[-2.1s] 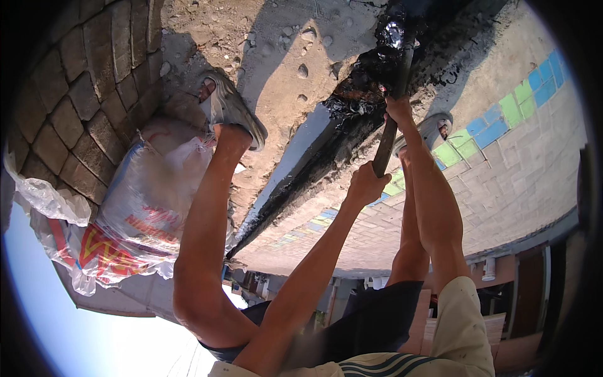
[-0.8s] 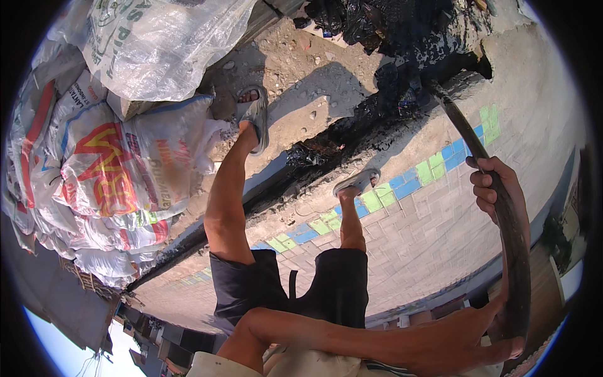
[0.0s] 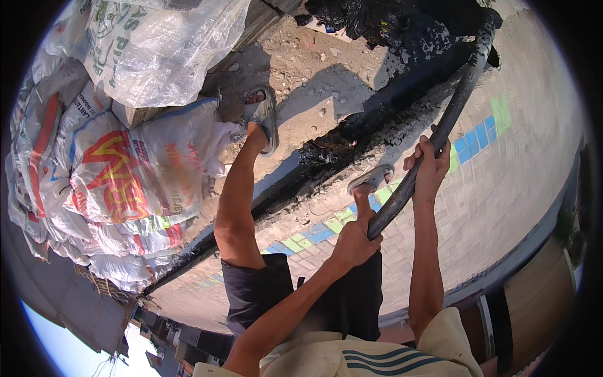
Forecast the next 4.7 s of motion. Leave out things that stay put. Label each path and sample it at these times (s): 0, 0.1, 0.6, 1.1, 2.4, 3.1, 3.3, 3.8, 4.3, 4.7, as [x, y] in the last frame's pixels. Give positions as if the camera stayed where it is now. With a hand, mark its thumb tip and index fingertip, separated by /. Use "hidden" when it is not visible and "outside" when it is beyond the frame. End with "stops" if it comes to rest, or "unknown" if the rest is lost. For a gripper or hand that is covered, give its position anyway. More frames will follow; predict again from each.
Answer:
hoe with wooden handle: [454, 108] [455, 124] [377, 139] [351, 148] [438, 169] [376, 98] [422, 128] [397, 147] [362, 149] [336, 161]
left hand: [378, 235]/[372, 213] [380, 242]/[374, 225] [353, 196]/[346, 194] [327, 201]/[321, 198] [493, 269]/[473, 259] [324, 243]/[314, 225] [341, 247]/[337, 233] [359, 214]/[353, 206] [333, 199]/[329, 196] [314, 217]/[310, 217]
right hand: [424, 137]/[428, 132] [425, 151]/[429, 145] [366, 142]/[368, 145] [338, 154]/[345, 157] [437, 173]/[439, 177] [345, 145]/[353, 143] [378, 168]/[385, 165] [381, 155]/[383, 158] [349, 152]/[352, 157] [322, 170]/[327, 173]

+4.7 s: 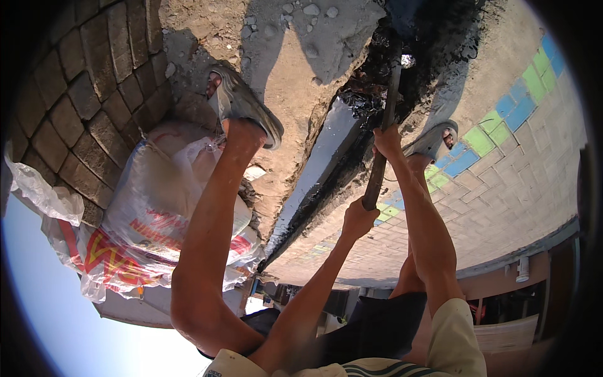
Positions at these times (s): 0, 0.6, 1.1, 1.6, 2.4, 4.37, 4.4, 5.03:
hoe with wooden handle: [390, 108] [389, 117] [463, 150] hidden hidden [385, 127] [385, 126] [439, 145]
left hand: [377, 208]/[371, 208] [395, 208]/[386, 213] [507, 291]/[485, 282] unknown
right hand: [375, 128]/[385, 129] [377, 126]/[381, 132] [452, 134]/[459, 141] unknown

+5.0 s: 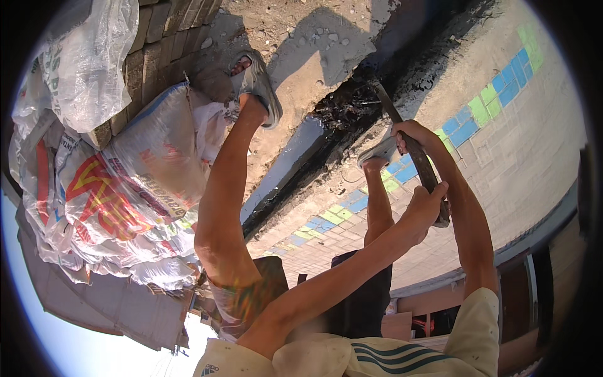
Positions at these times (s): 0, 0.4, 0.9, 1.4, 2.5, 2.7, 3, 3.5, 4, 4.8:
hoe with wooden handle: [399, 127] [450, 132] hidden [449, 32] [412, 107] [394, 90] [371, 113] [362, 135] [417, 153] [351, 27]
left hand: [445, 182]/[443, 197] [517, 225]/[500, 236] unknown
right hand: [391, 127]/[397, 131] [445, 137]/[451, 139] unknown

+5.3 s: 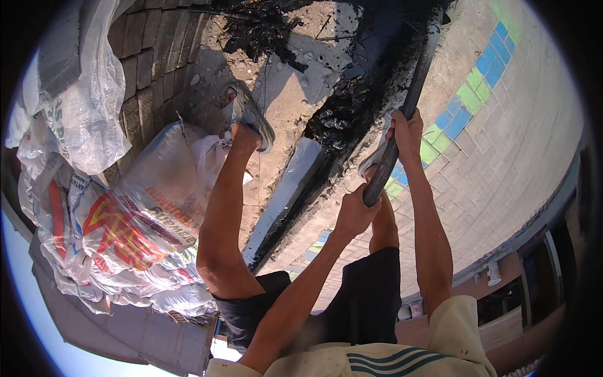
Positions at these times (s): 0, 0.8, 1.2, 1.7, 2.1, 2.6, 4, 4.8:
hoe with wooden handle: [415, 92] [369, 103] [348, 135] [355, 138] [397, 151] [381, 161] [379, 91] [368, 101]
left hand: [380, 200]/[371, 193] [359, 168]/[351, 167] [346, 202]/[339, 204] [374, 187]/[368, 202] [461, 257]/[448, 258] outside/[379, 362] [375, 153]/[369, 150] [354, 167]/[349, 167]
right hand: [392, 110]/[398, 112] [357, 112]/[362, 118] [337, 147]/[341, 151] [346, 146]/[348, 151] [398, 151]/[403, 154] [371, 205]/[379, 201] [372, 95]/[376, 100] [355, 108]/[363, 111]

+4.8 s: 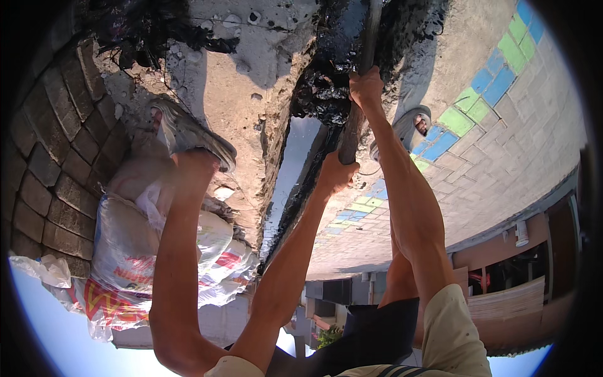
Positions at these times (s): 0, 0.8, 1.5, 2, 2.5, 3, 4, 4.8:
hoe with wooden handle: [367, 61] [345, 110] [336, 145] [388, 218] hidden hidden [513, 272] [475, 259]
left hand: [359, 167]/[352, 166] [346, 216]/[341, 216] [356, 232]/[348, 237] outside/[408, 357] unknown
right hand: [348, 74]/[361, 75] [335, 132]/[344, 131] [326, 157]/[330, 163] [392, 193]/[400, 203] unknown

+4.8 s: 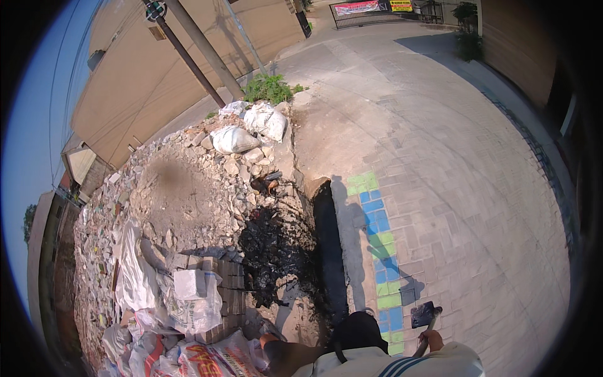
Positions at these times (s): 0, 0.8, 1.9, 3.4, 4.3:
hoe with wooden handle: [430, 328] [435, 337] [431, 270] [336, 355] [330, 365]
left hand: [271, 334]/[268, 337] [266, 345]/[265, 345] outside [330, 350]/[334, 343] [327, 361]/[327, 357]
right hand: [424, 333]/[420, 337] [437, 340]/[430, 342] [427, 269]/[427, 272] [341, 309]/[334, 307] [329, 351]/[329, 349]

